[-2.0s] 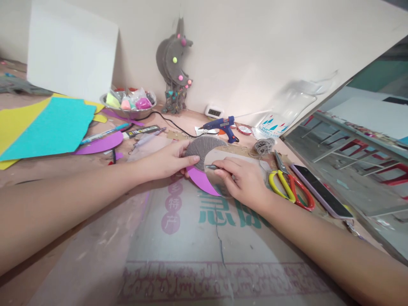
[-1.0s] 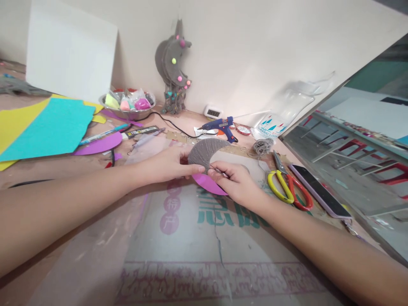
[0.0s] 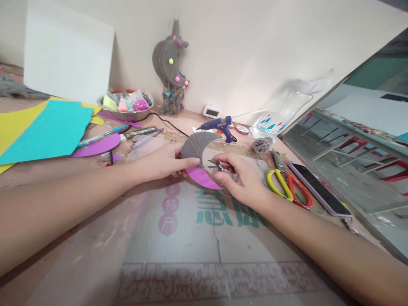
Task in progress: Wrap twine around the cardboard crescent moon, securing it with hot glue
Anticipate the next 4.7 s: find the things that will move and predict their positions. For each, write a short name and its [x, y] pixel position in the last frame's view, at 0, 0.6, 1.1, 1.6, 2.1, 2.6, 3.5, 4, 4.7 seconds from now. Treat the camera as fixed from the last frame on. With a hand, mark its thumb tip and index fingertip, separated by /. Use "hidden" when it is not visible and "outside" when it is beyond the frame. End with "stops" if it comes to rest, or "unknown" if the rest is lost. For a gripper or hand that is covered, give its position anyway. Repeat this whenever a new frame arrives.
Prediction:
small metal thread snips: [221, 167] [216, 170] stops

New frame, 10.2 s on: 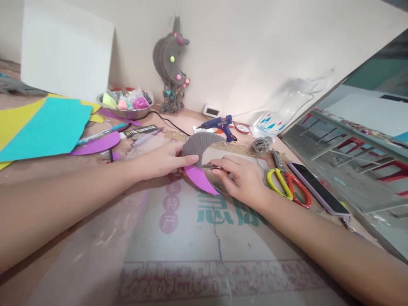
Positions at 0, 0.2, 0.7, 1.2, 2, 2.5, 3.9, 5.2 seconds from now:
purple crescent moon partly wrapped in gray twine: [192, 160] [192, 160] [192, 160] [193, 159] [193, 162] [193, 160] [193, 162] [192, 147]
small metal thread snips: [215, 167] [215, 168] [215, 169] [219, 167] [215, 171] [216, 171] [217, 170] [225, 171]
left hand: [201, 159]/[195, 165] [201, 159]/[197, 165] [200, 160]/[201, 163] [201, 159]/[196, 164] [200, 162]/[199, 165] [201, 161]/[199, 165] [201, 161]/[198, 165] [203, 153]/[196, 154]

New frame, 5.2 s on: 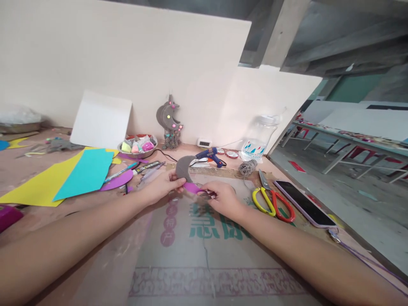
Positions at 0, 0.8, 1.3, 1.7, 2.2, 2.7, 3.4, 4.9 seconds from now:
purple crescent moon partly wrapped in gray twine: [184, 177] [181, 175] [181, 174] [182, 173] [180, 171] [186, 176] [177, 168] [185, 174]
small metal thread snips: [208, 194] [200, 204] [202, 202] [204, 200] [204, 201] [227, 167] [222, 178] [222, 178]
left hand: [189, 181]/[187, 182] [188, 179]/[183, 190] [188, 179]/[183, 190] [188, 179]/[183, 189] [187, 174]/[183, 188] [191, 182]/[185, 189] [179, 167]/[179, 180] [186, 173]/[179, 184]
right hand: [203, 195]/[199, 191] [197, 200]/[197, 194] [199, 201]/[196, 193] [203, 200]/[197, 191] [205, 200]/[197, 192] [221, 175]/[221, 165] [202, 201]/[195, 196] [207, 161]/[212, 162]

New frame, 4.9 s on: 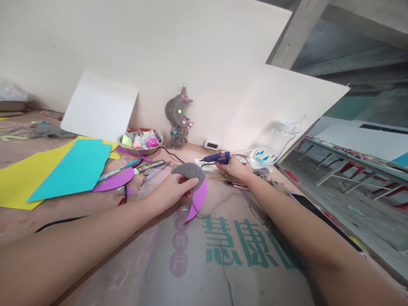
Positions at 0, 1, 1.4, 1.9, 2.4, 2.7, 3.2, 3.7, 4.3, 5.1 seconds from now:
blue hot glue gun: [219, 158] [238, 196] [235, 201] [231, 205] stops
right hand: [217, 164]/[222, 167] [227, 202]/[226, 204] [224, 205]/[225, 209] [219, 211]/[227, 210] [219, 212]/[225, 208] [219, 211]/[226, 208] [218, 213]/[224, 208] [219, 210]/[227, 208] [218, 213]/[225, 209] [219, 209]/[227, 208]

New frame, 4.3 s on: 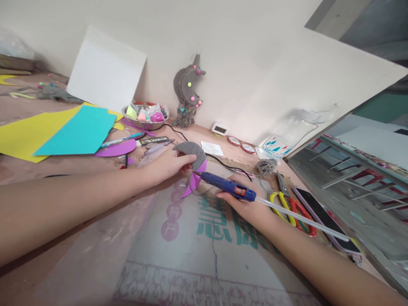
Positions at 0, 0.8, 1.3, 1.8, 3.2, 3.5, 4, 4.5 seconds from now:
blue hot glue gun: [229, 187] [229, 184] [229, 186] [229, 184] [234, 178] stops
right hand: [217, 193]/[225, 191] [218, 189]/[226, 189] [217, 190]/[225, 189] [218, 189]/[228, 189] [225, 183]/[231, 182] [225, 182]/[231, 181] [226, 181]/[231, 180] [228, 180]/[232, 181]

